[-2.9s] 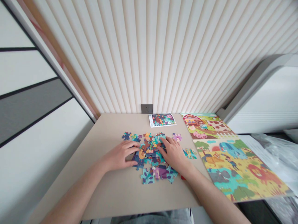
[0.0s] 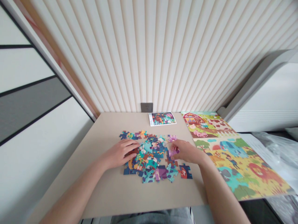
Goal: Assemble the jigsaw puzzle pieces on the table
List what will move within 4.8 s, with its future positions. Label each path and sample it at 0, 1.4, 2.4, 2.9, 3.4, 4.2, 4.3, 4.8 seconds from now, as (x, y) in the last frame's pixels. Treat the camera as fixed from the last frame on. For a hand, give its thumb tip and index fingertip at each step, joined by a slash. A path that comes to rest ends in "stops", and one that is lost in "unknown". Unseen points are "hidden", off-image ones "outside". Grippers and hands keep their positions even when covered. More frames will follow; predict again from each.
purple flower puzzle piece: (175, 149) (181, 128) (182, 129) (180, 132) (163, 145) (157, 152) stops
right hand: (173, 157)/(173, 151) (185, 126)/(183, 124) (185, 126)/(184, 123) (182, 128)/(181, 127) (165, 139)/(163, 138) (180, 136)/(177, 135) (177, 138)/(174, 138) (189, 138)/(186, 134)

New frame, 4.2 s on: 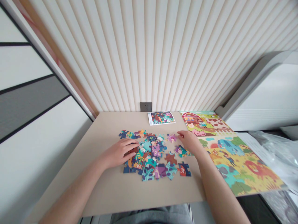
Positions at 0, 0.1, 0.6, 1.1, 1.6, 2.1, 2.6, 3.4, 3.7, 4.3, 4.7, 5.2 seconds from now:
purple flower puzzle piece: (156, 151) (156, 151) (156, 151) (156, 151) (156, 151) (156, 151) (156, 151) (156, 151) (156, 151) (156, 151) (162, 142) hidden
brown puzzle piece: (170, 159) (170, 159) (170, 159) (170, 159) (170, 161) (171, 159) (180, 150) hidden hidden hidden hidden (179, 150)
left hand: (135, 153)/(141, 147) (135, 153)/(141, 147) (135, 152)/(140, 147) (137, 156)/(144, 146) (134, 153)/(140, 148) (127, 141)/(129, 132) (125, 140)/(126, 134) (126, 140)/(127, 133) (126, 141)/(128, 134) (126, 141)/(126, 133) (127, 140)/(127, 133) (129, 141)/(130, 133)
right hand: (179, 135)/(176, 134) (176, 137)/(173, 137) (188, 137)/(184, 133) (180, 164)/(175, 161) (178, 168)/(169, 159) (174, 166)/(172, 152) (180, 155)/(183, 147) (154, 142)/(152, 135) (165, 137)/(165, 132) (159, 158)/(152, 147) (163, 146)/(159, 139) (151, 170)/(145, 158)

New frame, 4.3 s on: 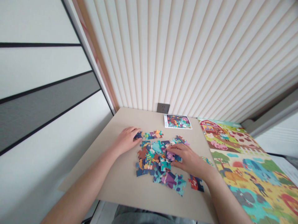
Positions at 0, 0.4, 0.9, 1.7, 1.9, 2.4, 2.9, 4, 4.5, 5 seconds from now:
purple flower puzzle piece: (170, 155) (177, 147) hidden hidden hidden hidden hidden hidden hidden hidden
navy and orange puzzle piece: (141, 168) (141, 168) (141, 168) (144, 170) (147, 173) stops
left hand: (141, 138)/(142, 131) (142, 138)/(143, 131) (144, 139)/(145, 132) (138, 153)/(144, 148) (137, 158)/(145, 149) (139, 160)/(145, 151) (142, 142)/(145, 131) (150, 139)/(150, 132) (150, 139)/(150, 134) (150, 137)/(148, 134)
right hand: (172, 163)/(166, 150) (177, 152)/(174, 144) (163, 173)/(159, 159) (164, 166)/(162, 155) (170, 156)/(168, 148) (160, 172)/(155, 156) (158, 175)/(153, 167) (170, 155)/(168, 148) (169, 155)/(167, 150) (168, 155)/(166, 150)

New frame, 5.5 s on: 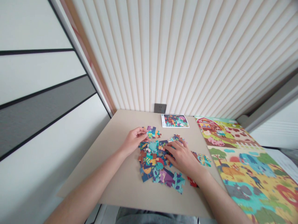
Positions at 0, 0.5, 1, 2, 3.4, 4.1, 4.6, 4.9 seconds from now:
green, purple and navy puzzle piece: (151, 131) (152, 134) (152, 136) (153, 138) (201, 145) (200, 147) stops
yellow and teal puzzle piece: (204, 161) (204, 161) (204, 161) (204, 161) (204, 161) (205, 159) (204, 163) (204, 167)
brown puzzle piece: (195, 156) (195, 156) (195, 156) (195, 156) (195, 156) (195, 156) (187, 160) (183, 158)
left hand: (149, 134)/(148, 133) (150, 137)/(150, 128) (151, 137)/(149, 137) (152, 140)/(149, 140) (198, 167)/(198, 157) (188, 168)/(192, 160) (187, 164)/(187, 149) (183, 162)/(184, 148)
right hand: (167, 154)/(164, 149) (167, 154)/(164, 149) (166, 154)/(164, 149) (174, 143)/(170, 139) (203, 147)/(203, 150) (205, 162)/(203, 153) (209, 168)/(203, 159) (208, 173)/(205, 160)

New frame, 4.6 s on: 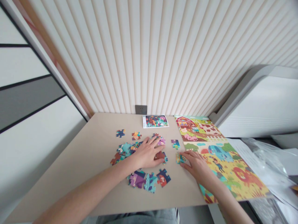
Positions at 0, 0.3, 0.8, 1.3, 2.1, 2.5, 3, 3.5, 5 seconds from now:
yellow and teal puzzle piece: (181, 158) (180, 162) (181, 173) (180, 176) (181, 176) (182, 176) (183, 179) (185, 183) hidden
left hand: (164, 161)/(165, 146) (160, 160)/(162, 146) (160, 171)/(164, 159) (161, 199)/(169, 188) (158, 192)/(165, 180) (158, 192)/(165, 180) (158, 193)/(165, 180) (159, 192)/(166, 180) (135, 186)/(138, 170)
right hand: (183, 162)/(179, 154) (182, 166)/(180, 155) (189, 175)/(181, 162) (190, 182)/(176, 175) (182, 183)/(181, 169) (185, 184)/(182, 170) (187, 187)/(182, 173) (189, 190)/(184, 176) (167, 185)/(161, 172)

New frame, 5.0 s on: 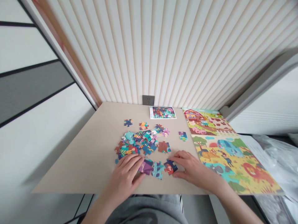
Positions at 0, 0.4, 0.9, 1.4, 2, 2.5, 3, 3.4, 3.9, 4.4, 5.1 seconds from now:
red and navy puzzle piece: (170, 167) (174, 156) stops
magenta striped puzzle piece: (147, 167) (147, 170) (146, 171) (162, 156) (165, 155) (165, 155) hidden hidden hidden hidden hidden
left hand: (143, 172)/(147, 159) (143, 175)/(146, 163) (141, 177)/(142, 166) (139, 176)/(142, 163) (140, 179)/(143, 163) (141, 175)/(145, 164) (138, 172)/(144, 162) (138, 170)/(144, 166) (138, 172)/(144, 168) (122, 159)/(120, 142) (114, 154)/(116, 149)
right hand: (174, 174)/(169, 162) (177, 162)/(177, 153) (151, 178)/(149, 166) (160, 169)/(159, 158) (151, 165)/(148, 154) (148, 168)/(143, 155) (158, 159)/(152, 157) (158, 159)/(152, 157) (157, 158)/(152, 155) (157, 160)/(152, 158) (157, 160)/(153, 157)

